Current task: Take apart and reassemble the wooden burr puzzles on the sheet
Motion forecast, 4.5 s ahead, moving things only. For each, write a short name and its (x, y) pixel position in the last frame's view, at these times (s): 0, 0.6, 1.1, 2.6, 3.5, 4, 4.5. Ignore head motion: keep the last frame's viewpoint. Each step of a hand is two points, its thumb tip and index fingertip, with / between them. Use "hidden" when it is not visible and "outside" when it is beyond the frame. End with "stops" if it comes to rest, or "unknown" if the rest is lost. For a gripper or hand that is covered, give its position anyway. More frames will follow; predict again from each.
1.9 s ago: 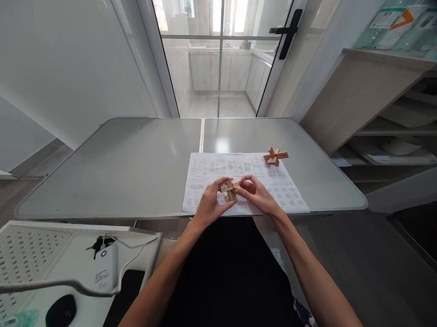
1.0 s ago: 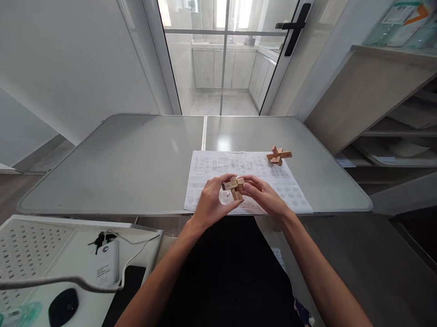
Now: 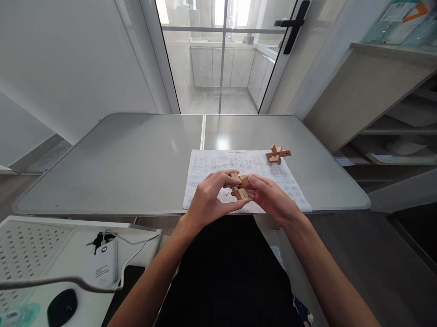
light wooden six-piece burr puzzle: (240, 187) (235, 184) (234, 188) (233, 197) (237, 197) (237, 198) (236, 206)
left hand: (250, 199)/(240, 188) (246, 194)/(239, 170) (231, 175)/(233, 182) (226, 188)/(229, 188) (250, 217)/(243, 183) (250, 219)/(241, 183) (250, 233)/(247, 192)
right hand: (248, 176)/(239, 184) (247, 180)/(240, 183) (241, 188)/(238, 182) (237, 213)/(240, 188) (247, 195)/(242, 186) (250, 193)/(239, 188) (247, 201)/(253, 220)

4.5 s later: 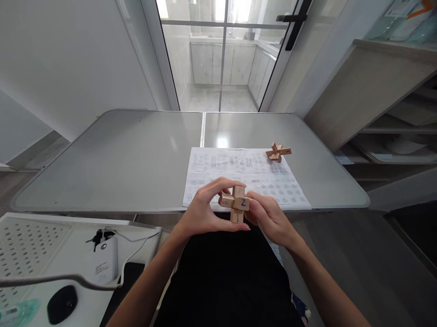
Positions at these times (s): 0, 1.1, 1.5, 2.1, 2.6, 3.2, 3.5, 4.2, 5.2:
light wooden six-piece burr puzzle: (236, 203) (274, 171) (285, 171) (281, 171) stops
left hand: (251, 231)/(247, 190) (209, 181)/(206, 166) (192, 176)/(192, 172) (191, 177)/(192, 176) stops
right hand: (247, 199)/(254, 218) (281, 170)/(280, 188) (289, 167)/(288, 183) (294, 169)/(289, 183) (299, 172)/(298, 187) (295, 172)/(296, 187) stops

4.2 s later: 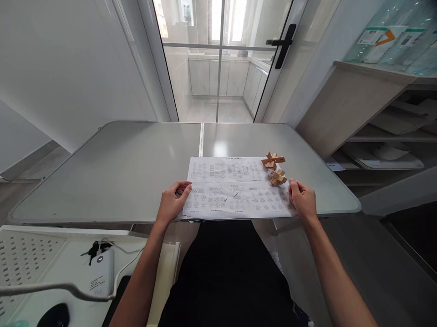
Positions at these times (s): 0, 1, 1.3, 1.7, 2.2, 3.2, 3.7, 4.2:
right hand: (290, 180)/(291, 194) (290, 180)/(291, 195) (290, 180)/(291, 194) (290, 179)/(291, 194) (290, 179)/(291, 194) (289, 179)/(291, 193) (282, 161)/(285, 158) (272, 157)/(271, 157)

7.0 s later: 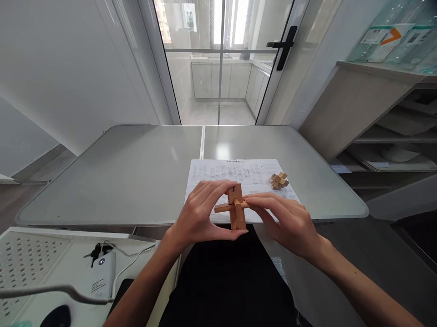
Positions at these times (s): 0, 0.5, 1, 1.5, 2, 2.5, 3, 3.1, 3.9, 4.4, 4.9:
brown notched wooden puzzle plank: (225, 207) (226, 208) (226, 208) (225, 205) (225, 212) (227, 204) (232, 188) (233, 189) (204, 178) (203, 174) (203, 173)
brown notched wooden puzzle plank: (237, 210) (237, 210) (238, 210) (237, 208) (236, 207) (235, 199) (238, 183) (238, 182) (245, 182) (242, 183) (234, 184)
brown wooden puzzle plank with closed slot: (242, 204) (241, 205) (241, 203) (242, 203) (240, 211) (239, 204) (240, 190) (240, 189) (243, 185) (241, 186) (234, 187)
left hand: (248, 230)/(242, 185) (249, 229)/(243, 188) (249, 230)/(244, 188) (248, 230)/(241, 188) (246, 229)/(240, 188) (242, 217)/(241, 185) (252, 203)/(229, 167) (252, 199)/(228, 170) (216, 186)/(199, 165) (212, 179)/(199, 162) (234, 202)/(232, 181)
right hand: (255, 208)/(242, 204) (256, 208)/(245, 206) (255, 208)/(244, 205) (253, 207)/(244, 203) (254, 213)/(243, 211) (246, 207)/(242, 205) (246, 193)/(245, 191) (247, 193)/(245, 191) (247, 190)/(250, 190) (245, 191)/(247, 191) (239, 191)/(241, 191)

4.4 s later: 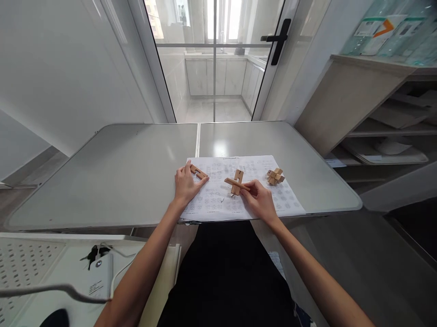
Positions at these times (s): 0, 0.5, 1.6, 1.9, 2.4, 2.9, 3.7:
brown notched wooden puzzle plank: (237, 181) (229, 182) (224, 188) (224, 188) (223, 188) (217, 193) (212, 178)
brown wooden puzzle plank with closed slot: (236, 183) (229, 185) (225, 190) (225, 190) (226, 192) (227, 196) (231, 180)
left hand: (208, 178)/(193, 161) (230, 200)/(227, 179) (225, 199)/(221, 191) (225, 197)/(223, 190) (223, 202)/(223, 184) (224, 197)/(228, 201) (216, 182)/(219, 188)
right hand: (241, 189)/(242, 189) (234, 189)/(237, 189) (227, 200)/(227, 191) (227, 198)/(227, 191) (228, 198)/(230, 194) (230, 199)/(224, 194) (239, 180)/(232, 183)

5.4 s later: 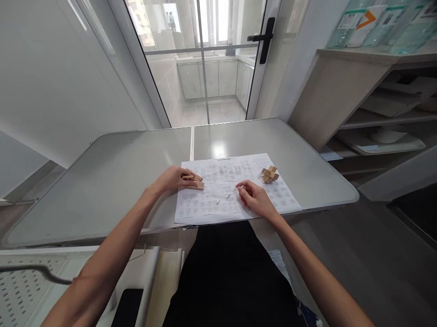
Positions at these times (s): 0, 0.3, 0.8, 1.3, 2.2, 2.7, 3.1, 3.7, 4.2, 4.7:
light wooden six-piece burr puzzle: (270, 174) (270, 174) (270, 174) (270, 174) (270, 174) (270, 174) (265, 172) (227, 154) (219, 157) (221, 159)
brown notched wooden puzzle plank: (193, 174) (195, 172) (193, 170) (195, 172) hidden hidden (184, 167) stops
brown notched wooden puzzle plank: (196, 185) (198, 181) (201, 184) (202, 187) hidden hidden (180, 179) stops
brown wooden puzzle plank with closed slot: (197, 179) (194, 177) (198, 179) (202, 181) hidden hidden (183, 172) stops
left hand: (198, 179)/(189, 180) (199, 178)/(190, 179) (205, 187)/(201, 183) (202, 187)/(201, 180) (203, 176)/(204, 164) (201, 174)/(202, 162) (205, 173)/(208, 162) (225, 163)/(222, 149) (223, 158)/(217, 151) (225, 161)/(216, 151)
right hand: (238, 187)/(236, 190) (238, 189)/(236, 192) (238, 189)/(236, 192) (238, 189)/(236, 193) (239, 189)/(237, 192) (249, 179)/(247, 180) (268, 170)/(276, 170) (232, 147)/(233, 155) (223, 156)/(223, 159) (224, 160)/(224, 160)

